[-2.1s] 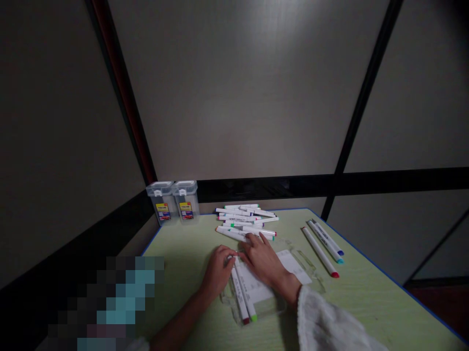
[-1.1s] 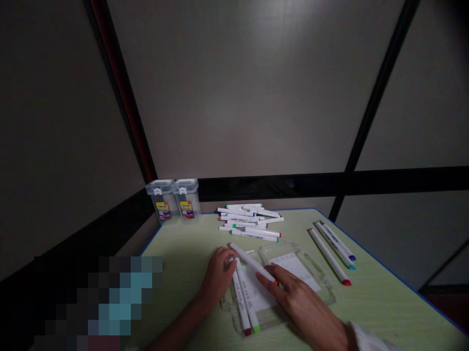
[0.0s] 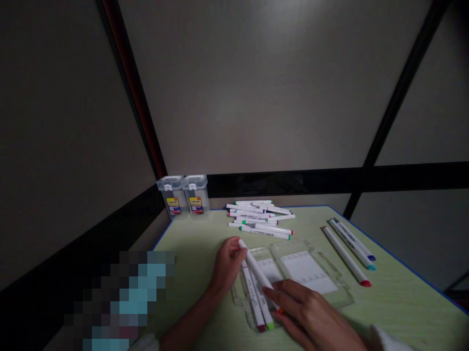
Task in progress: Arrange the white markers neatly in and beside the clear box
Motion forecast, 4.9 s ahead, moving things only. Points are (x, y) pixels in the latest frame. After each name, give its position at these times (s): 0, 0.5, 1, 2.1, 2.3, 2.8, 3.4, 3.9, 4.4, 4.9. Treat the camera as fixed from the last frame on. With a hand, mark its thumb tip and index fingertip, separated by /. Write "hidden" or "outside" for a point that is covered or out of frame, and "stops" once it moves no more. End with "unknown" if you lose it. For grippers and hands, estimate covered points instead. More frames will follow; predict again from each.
white marker with orange cap: (258, 274) (252, 277) (255, 277) (255, 285) (255, 286) (255, 282) (256, 287) stops
left hand: (244, 249)/(241, 240) (241, 249)/(235, 242) (241, 244)/(238, 241) (245, 248)/(240, 245) (245, 248)/(241, 246) (243, 248)/(243, 243) (246, 252)/(245, 246) stops
right hand: (279, 312)/(261, 295) (271, 319)/(252, 300) (268, 323)/(257, 300) (265, 348)/(255, 313) (263, 349)/(257, 317) (263, 339)/(256, 309) outside/(255, 306) (269, 347)/(255, 301) (270, 348)/(260, 310) (272, 344)/(259, 307)

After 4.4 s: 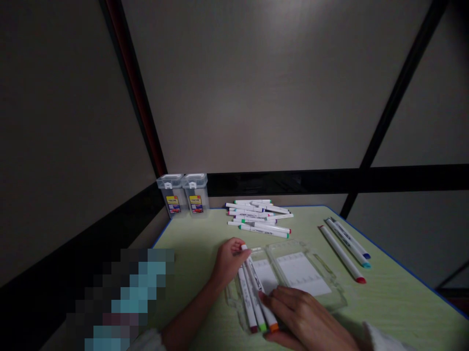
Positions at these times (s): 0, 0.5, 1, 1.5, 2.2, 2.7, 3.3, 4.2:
white marker with orange cap: (258, 285) (257, 285) (251, 284) (254, 278) (268, 267) (304, 248) (321, 242) (327, 246)
left hand: (248, 251)/(246, 247) (249, 252)/(247, 247) (241, 252)/(239, 248) (243, 248)/(240, 245) (240, 244)/(239, 245) (240, 246)/(240, 245) stops
right hand: (269, 343)/(259, 307) (271, 338)/(258, 303) (264, 341)/(252, 305) (263, 328)/(252, 297) (277, 303)/(268, 293) (301, 263)/(293, 259) (333, 258)/(322, 254) (348, 267)/(329, 252)

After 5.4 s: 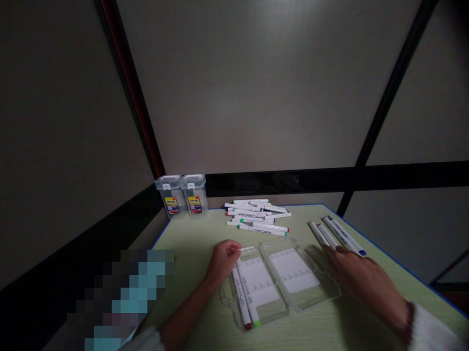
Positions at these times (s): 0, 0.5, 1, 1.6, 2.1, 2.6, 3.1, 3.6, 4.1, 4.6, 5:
white marker with teal-green cap: (262, 230) (262, 230) (260, 229) (258, 231) (253, 235) (251, 237) (256, 238) (256, 237) (254, 232) (254, 261) (255, 277)
left hand: (239, 251)/(242, 250) (240, 251)/(243, 249) (240, 251)/(245, 250) (240, 248)/(244, 251) (230, 249)/(229, 234) (229, 247)/(228, 234) (230, 250)/(231, 236) (232, 251)/(232, 234) (234, 241)/(231, 234) (236, 240)/(236, 235) (240, 243)/(241, 242)

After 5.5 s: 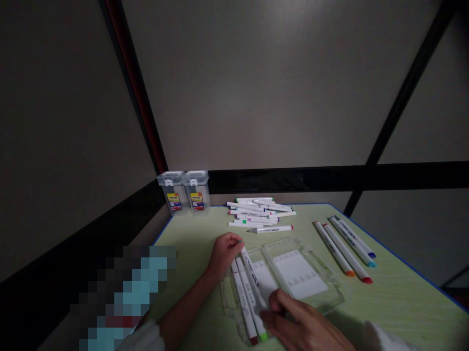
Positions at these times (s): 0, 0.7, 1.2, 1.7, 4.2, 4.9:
white marker with teal-green cap: (255, 282) (255, 286) (255, 288) (258, 292) (255, 287) (255, 286)
right hand: (269, 317)/(270, 324) (266, 338)/(260, 325) (265, 350)/(257, 326) (268, 349)/(259, 306) unknown

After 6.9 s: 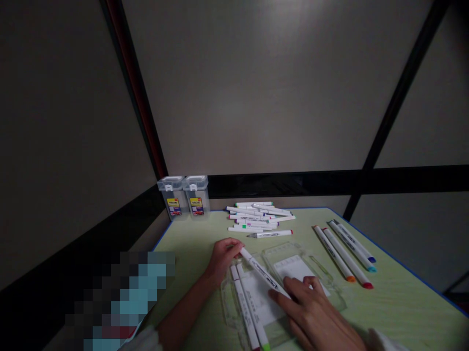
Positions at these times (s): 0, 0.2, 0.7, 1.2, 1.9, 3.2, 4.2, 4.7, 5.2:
white marker with teal-green cap: (267, 277) (267, 275) (284, 255) (310, 247) (317, 246) (317, 246) (325, 252) stops
right hand: (293, 313)/(272, 304) (295, 312)/(279, 312) (304, 287)/(289, 283) (323, 270)/(311, 267) (336, 264)/(318, 255) (335, 265)/(318, 253) (274, 252)/(274, 236) (270, 252)/(272, 239) (270, 250)/(272, 244)

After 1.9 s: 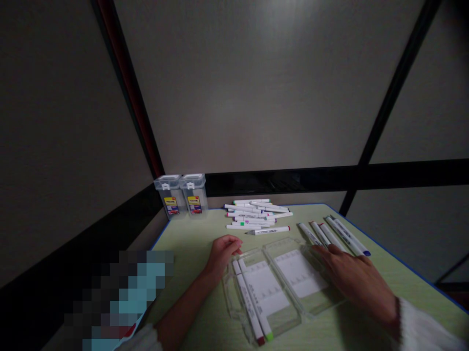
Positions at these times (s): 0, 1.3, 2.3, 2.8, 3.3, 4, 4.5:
white marker with teal-green cap: (314, 242) (314, 241) (322, 247) stops
right hand: (333, 259)/(315, 250) (331, 259)/(315, 248) (272, 248)/(272, 233) (268, 249)/(270, 236) (268, 247)/(270, 241) (268, 246)/(272, 247) (268, 251)/(270, 248)

